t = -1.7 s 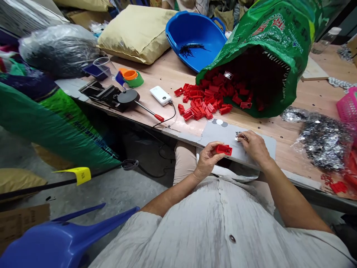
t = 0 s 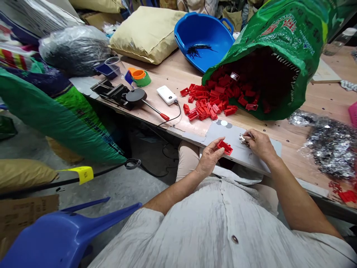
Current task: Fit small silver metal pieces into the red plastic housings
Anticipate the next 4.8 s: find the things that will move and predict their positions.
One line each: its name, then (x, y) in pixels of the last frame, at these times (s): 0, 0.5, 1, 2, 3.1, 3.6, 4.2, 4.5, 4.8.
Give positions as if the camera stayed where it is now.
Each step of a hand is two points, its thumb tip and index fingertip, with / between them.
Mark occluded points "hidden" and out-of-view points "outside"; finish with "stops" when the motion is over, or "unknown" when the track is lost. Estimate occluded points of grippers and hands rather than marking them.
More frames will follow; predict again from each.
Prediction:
small yellow-handled pick tool: (247, 137) (241, 150) (241, 151) hidden (235, 153) (236, 154) hidden hidden hidden
left hand: (225, 149)/(224, 139) (228, 148)/(228, 138) (229, 148)/(230, 137) (233, 154)/(230, 144) (232, 154)/(235, 146) (233, 154)/(234, 146) (233, 151)/(232, 143) (233, 152)/(233, 145) (233, 154)/(233, 146)
right hand: (246, 138)/(244, 137) (236, 149)/(236, 152) (236, 151)/(235, 153) (239, 154)/(240, 153) (238, 155)/(234, 154) stops

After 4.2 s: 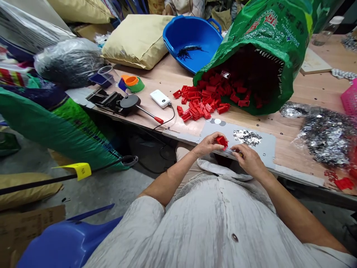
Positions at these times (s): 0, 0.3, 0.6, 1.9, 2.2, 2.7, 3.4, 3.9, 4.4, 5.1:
red plastic housing: (222, 141) (222, 142) (221, 144) (222, 146) (220, 146) (224, 152) (218, 162) hidden hidden hidden
left hand: (225, 148)/(225, 140) (226, 149)/(226, 142) (227, 151)/(227, 143) (226, 153)/(228, 145) (225, 147)/(222, 143) (221, 145)/(225, 148) (226, 165)/(221, 161) (196, 100)/(193, 93) unknown
right hand: (234, 153)/(231, 150) (233, 153)/(230, 151) (233, 153)/(230, 152) (234, 152)/(231, 151) (236, 154)/(231, 145) (231, 154)/(226, 147) (240, 154)/(233, 150) (242, 154)/(236, 152) (244, 156)/(238, 153) (244, 157)/(238, 155)

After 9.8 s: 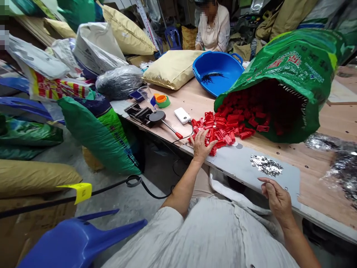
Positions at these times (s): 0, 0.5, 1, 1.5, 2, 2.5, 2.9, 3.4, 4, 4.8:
small yellow-handled pick tool: hidden hidden hidden hidden (312, 190) (259, 193) (249, 187) (246, 186) stops
clear bag of silver metal pieces: (346, 173) (346, 173) (346, 173) (346, 173) (346, 173) (346, 173) outside outside outside outside
left hand: (214, 140)/(208, 130) (236, 176)/(236, 162) (252, 205)/(257, 200) (257, 206)/(262, 202) (278, 206)/(278, 195) (267, 203)/(264, 202) (256, 196)/(253, 195) (252, 193)/(249, 193) stops
right hand: (267, 185)/(259, 180) (268, 181)/(258, 174) (323, 199)/(322, 192) (337, 191)/(334, 183) (308, 190)/(292, 182) (356, 199)/(345, 190) (341, 184)/(340, 175) outside outside (332, 180)/(340, 175)

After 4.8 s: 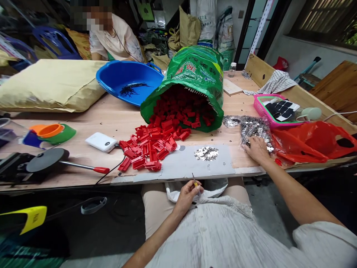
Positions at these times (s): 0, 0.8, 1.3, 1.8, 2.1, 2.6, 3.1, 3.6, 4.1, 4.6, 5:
handful of small silver metal pieces: hidden hidden hidden hidden (253, 139) (259, 141) (259, 141) (256, 140) (233, 152) (229, 151) (231, 149)
right hand: (244, 144)/(247, 139) (240, 143)/(243, 137) (241, 141)/(244, 137) (244, 142)/(244, 138) (249, 139)/(248, 135) (256, 140)/(256, 136) (257, 140)/(257, 135) (253, 139)/(253, 133) (229, 151)/(225, 146) (234, 154)/(231, 150) (236, 154)/(231, 151)

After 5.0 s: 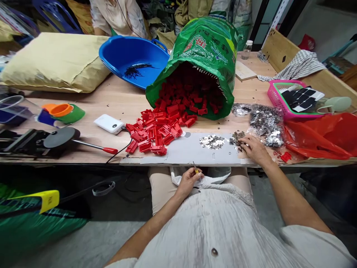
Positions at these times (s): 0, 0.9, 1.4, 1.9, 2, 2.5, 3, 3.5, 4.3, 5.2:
left hand: (202, 173)/(201, 172) (202, 173)/(201, 173) (201, 173)/(200, 172) (202, 173)/(201, 173) (202, 173)/(200, 172) (202, 173)/(200, 172) (202, 174)/(200, 173) (202, 173)/(200, 173) (210, 176)/(208, 177) (221, 167)/(226, 160)
right hand: (243, 144)/(238, 140) (239, 146)/(233, 144) (237, 148)/(236, 149) (238, 147)/(235, 147) (237, 147)/(232, 146) (232, 150)/(230, 149) (233, 153)/(230, 150) (234, 150)/(231, 149) (231, 149)/(230, 151) (227, 154)/(227, 154)

